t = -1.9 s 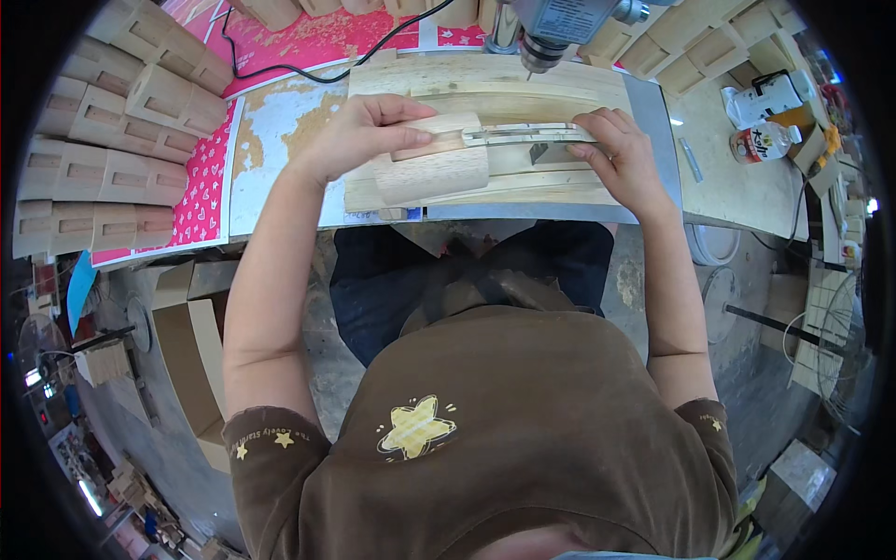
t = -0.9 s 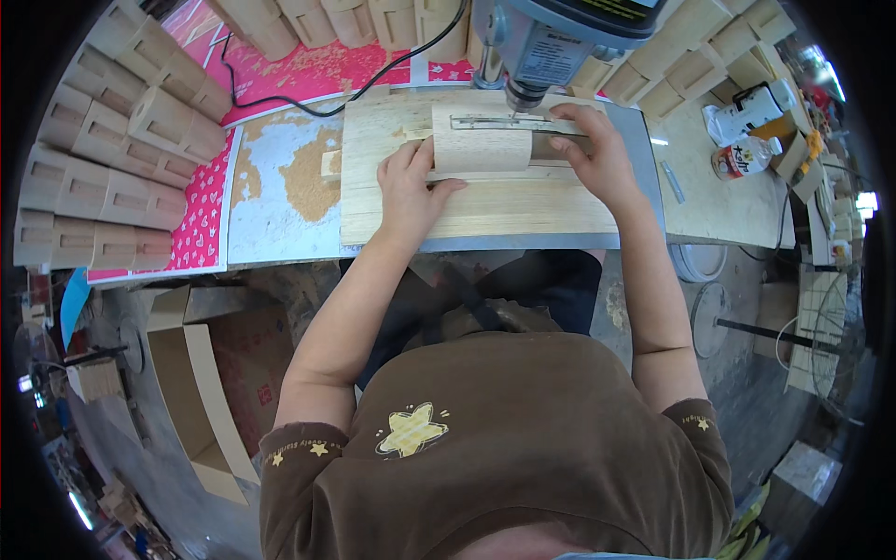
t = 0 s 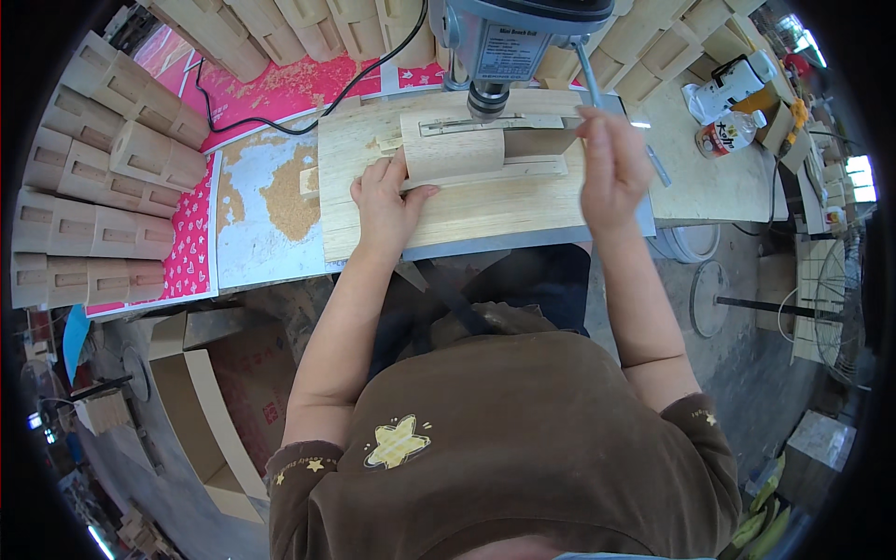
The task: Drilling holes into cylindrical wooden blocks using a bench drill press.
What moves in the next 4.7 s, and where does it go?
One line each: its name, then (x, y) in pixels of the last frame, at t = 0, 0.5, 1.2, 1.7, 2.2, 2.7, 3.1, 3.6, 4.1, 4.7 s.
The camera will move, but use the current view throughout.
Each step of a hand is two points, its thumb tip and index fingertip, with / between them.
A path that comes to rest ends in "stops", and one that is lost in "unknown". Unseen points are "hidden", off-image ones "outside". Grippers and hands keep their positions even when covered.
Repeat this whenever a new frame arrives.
grooved cylindrical wooden block: (452, 146) (466, 142) (486, 140) (477, 141) (484, 138) (355, 199) (394, 204) (471, 178) (458, 139) (454, 144)
wooden drilling jig with guide strip: (514, 146) (525, 143) (543, 143) (533, 142) (542, 142) (506, 183) (508, 192) (530, 177) (513, 141) (512, 144)
metal drill press feed handle: (589, 77) (618, 4) (587, 73) (597, 25) hidden hidden hidden hidden hidden (613, 33)
left hand: (432, 190)/(410, 148) (443, 189)/(422, 144) (462, 188)/(442, 140) (456, 189)/(434, 144) (463, 177)/(445, 148) (325, 204)/(323, 209) (357, 187)/(356, 212) (455, 194)/(434, 192) (434, 193)/(408, 145) (433, 193)/(410, 147)
right hand: (584, 122)/(576, 114) outside (590, 122)/(586, 117) outside/(623, 1) (555, 132)/(566, 114) (555, 174)/(562, 152) (552, 182)/(556, 160) (546, 179)/(552, 154) (531, 140)/(535, 109) outside/(629, 3)

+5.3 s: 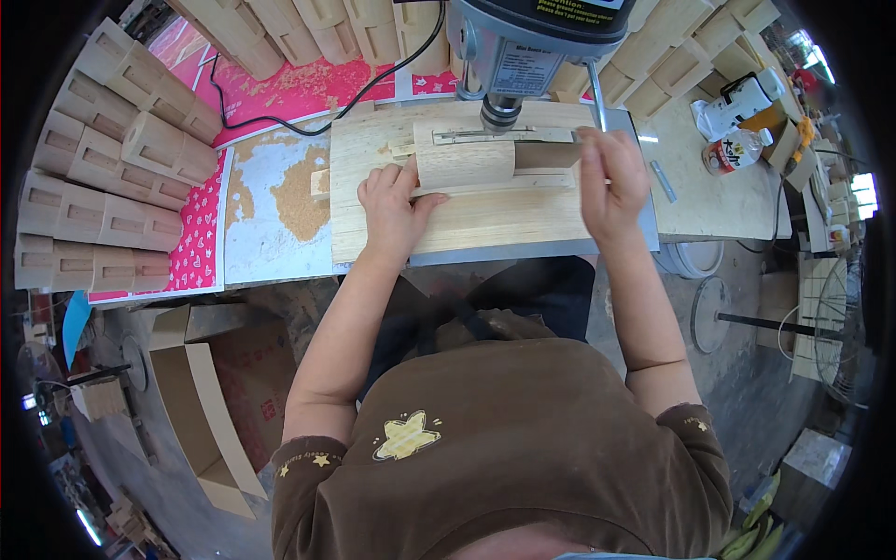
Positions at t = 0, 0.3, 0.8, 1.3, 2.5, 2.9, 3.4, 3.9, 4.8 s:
grooved cylindrical wooden block: (465, 153) (508, 149) (501, 149) (495, 150) (379, 203) (415, 199) (493, 177) (469, 148) (464, 152)
wooden drilling jig with guide strip: (524, 155) (562, 155) (555, 154) (550, 153) (505, 188) (511, 191) (550, 176) (522, 151) (524, 155)
metal drill press feed handle: (596, 95) (601, 93) (610, 88) (616, 68) hidden hidden hidden hidden (599, 89)
left hand: (441, 199)/(421, 155) (466, 194)/(452, 148) (471, 195)/(456, 150) (465, 196)/(450, 151) (343, 193)/(345, 214) (381, 179)/(378, 203) (481, 221)/(447, 177) (446, 199)/(421, 152) (442, 199)/(423, 154)
right hand: (587, 138)/(588, 133) outside (620, 125)/(609, 123) (639, 66)/(630, 61) (555, 179)/(561, 158) (555, 178)/(562, 161) (561, 178)/(567, 153) (542, 146)/(546, 119) (589, 136)/(581, 120)

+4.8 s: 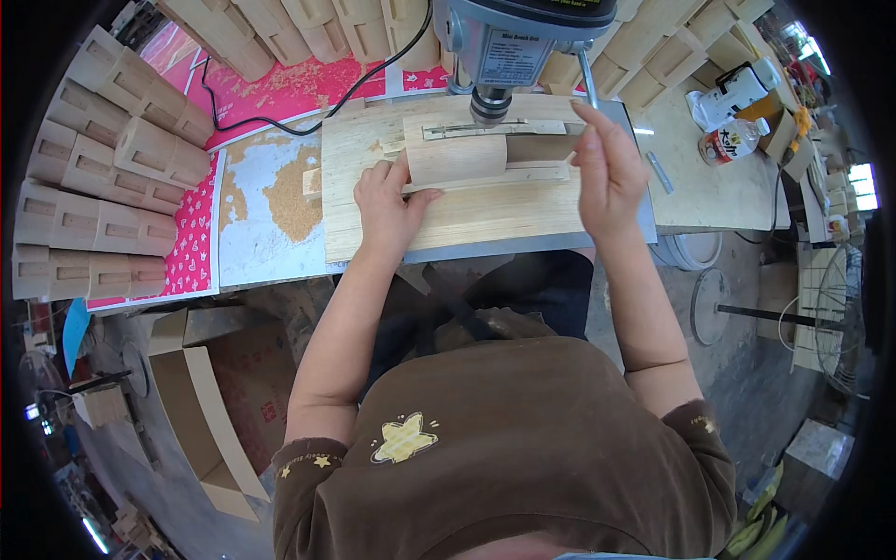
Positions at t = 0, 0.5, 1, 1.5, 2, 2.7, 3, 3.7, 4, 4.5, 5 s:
grooved cylindrical wooden block: (455, 148) (467, 148) (485, 147) (491, 147) (486, 146) (349, 208) (393, 205) (93, 143) (107, 128) stops
wooden drilling jig with guide strip: (515, 150) (526, 147) (540, 147) (546, 148) (541, 145) (507, 192) (504, 189) (503, 187) (507, 192) (509, 196) (511, 211)
metal drill press feed handle: (588, 80) (620, 16) (594, 57) (589, 85) (597, 15) hidden hidden hidden hidden hidden hidden
left hand: (434, 196)/(414, 151) (443, 193)/(425, 150) (458, 190)/(442, 148) (463, 188)/(444, 150) (467, 187)/(449, 154) (309, 197)/(321, 203) (356, 185)/(361, 201) (109, 134)/(86, 125) (115, 117)/(100, 121) unknown
right hand: (579, 128)/(571, 112) outside (628, 61)/(613, 61) (588, 122)/(584, 116) outside (569, 183)/(568, 160) (565, 179)/(562, 156) (574, 188)/(574, 165) (578, 198)/(575, 177) (575, 201)/(578, 178) (571, 219)/(580, 200)

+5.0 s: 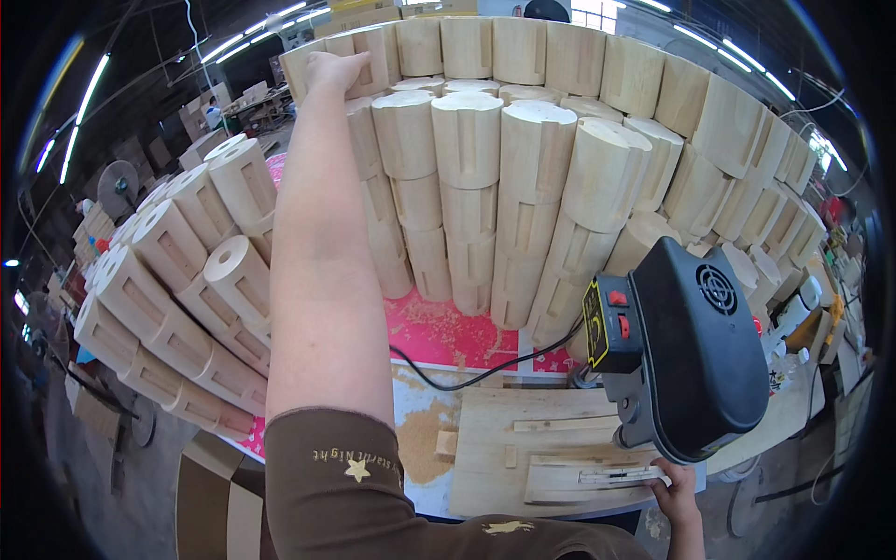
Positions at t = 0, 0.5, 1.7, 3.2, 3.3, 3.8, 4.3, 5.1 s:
grooved cylindrical wooden block: (343, 62) (361, 45) (531, 485) (573, 432) (573, 429) (568, 430) (566, 431) (598, 430)
wooden drilling jig with guide strip: (599, 479) (597, 478) (598, 475) (617, 436) (617, 434) (614, 433) (612, 433) (639, 434)
left hand: (369, 57)/(328, 63) (373, 52)/(330, 42) (540, 464)/(537, 451) (543, 467)/(537, 434) (542, 466)/(534, 433) (540, 466)/(534, 433) (540, 466)/(533, 434) (570, 464)/(566, 432)
right hand: (644, 484)/(655, 471) (641, 484)/(650, 468) (635, 471)/(640, 453) (692, 407)/(706, 383) (771, 313)/(761, 295) (710, 433)/(704, 429) (716, 415)/(714, 410) (670, 442)/(667, 440)

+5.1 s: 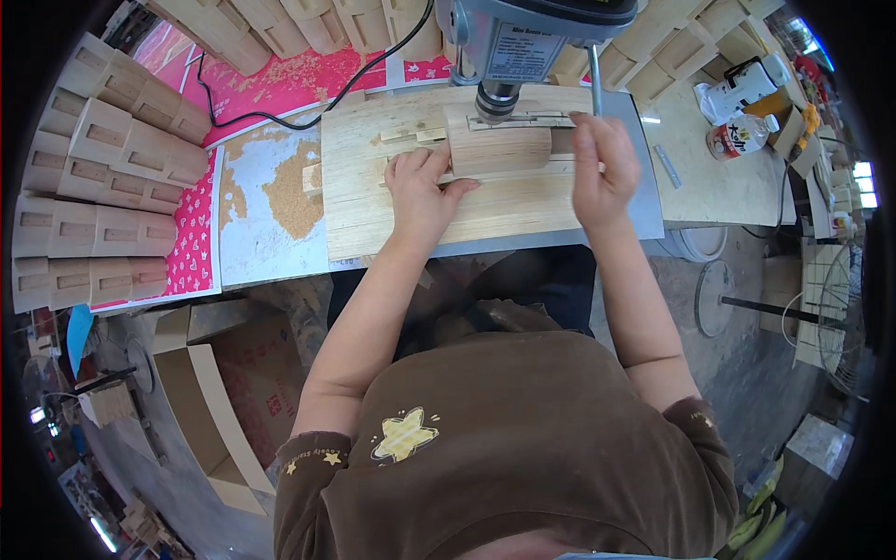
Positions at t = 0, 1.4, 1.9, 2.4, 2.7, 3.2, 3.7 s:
grooved cylindrical wooden block: (498, 139) (355, 207) (406, 203) (472, 174) (488, 140) (457, 139) (459, 141)
wooden drilling jig with guide strip: (556, 143) (519, 176) (514, 187) (535, 176) (544, 143) (518, 141) (520, 143)
metal drill press feed handle: (596, 81) hidden hidden hidden hidden hidden (616, 59)
left hand: (473, 186)/(455, 143) (332, 237)/(311, 224) (364, 183)/(366, 212) (458, 195)/(433, 183) (467, 209)/(437, 151) (435, 190)/(416, 151) (434, 191)/(416, 150)
right hand: (585, 125)/(580, 124) (566, 170)/(575, 146) (560, 176)/(567, 152) (549, 176)/(556, 150) (554, 144)/(561, 116) (658, 22)/(661, 1) (647, 76)/(644, 57)

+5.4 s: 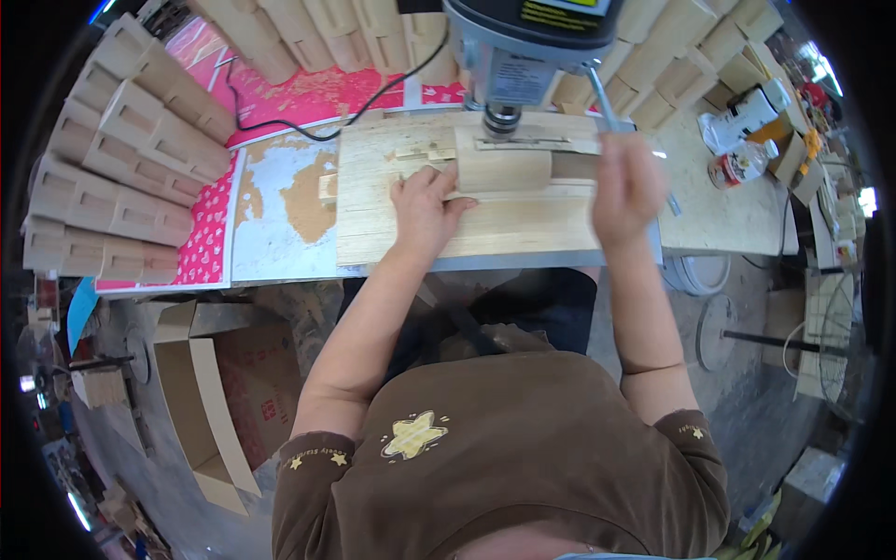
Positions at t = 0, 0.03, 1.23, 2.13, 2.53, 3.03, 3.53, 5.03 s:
grooved cylindrical wooden block: (503, 158) (504, 159) (369, 209) (488, 156) (479, 158) (470, 163) (471, 162) (510, 158)
wooden drilling jig with guide strip: (557, 165) (557, 166) (518, 197) (541, 164) (536, 164) (528, 167) (528, 167) (564, 166)
left hand: (471, 204)/(460, 163) (469, 204)/(457, 164) (329, 193)/(341, 204) (466, 212)/(438, 157) (452, 208)/(433, 164) (444, 209)/(430, 165) (444, 209)/(431, 165) (489, 199)/(473, 162)
right hand: (592, 135)/(593, 136) (609, 118)/(611, 121) (569, 192)/(573, 169) (553, 163)/(560, 134) (671, 24)/(670, 5) (625, 115)/(627, 95) (619, 115)/(619, 111) outside

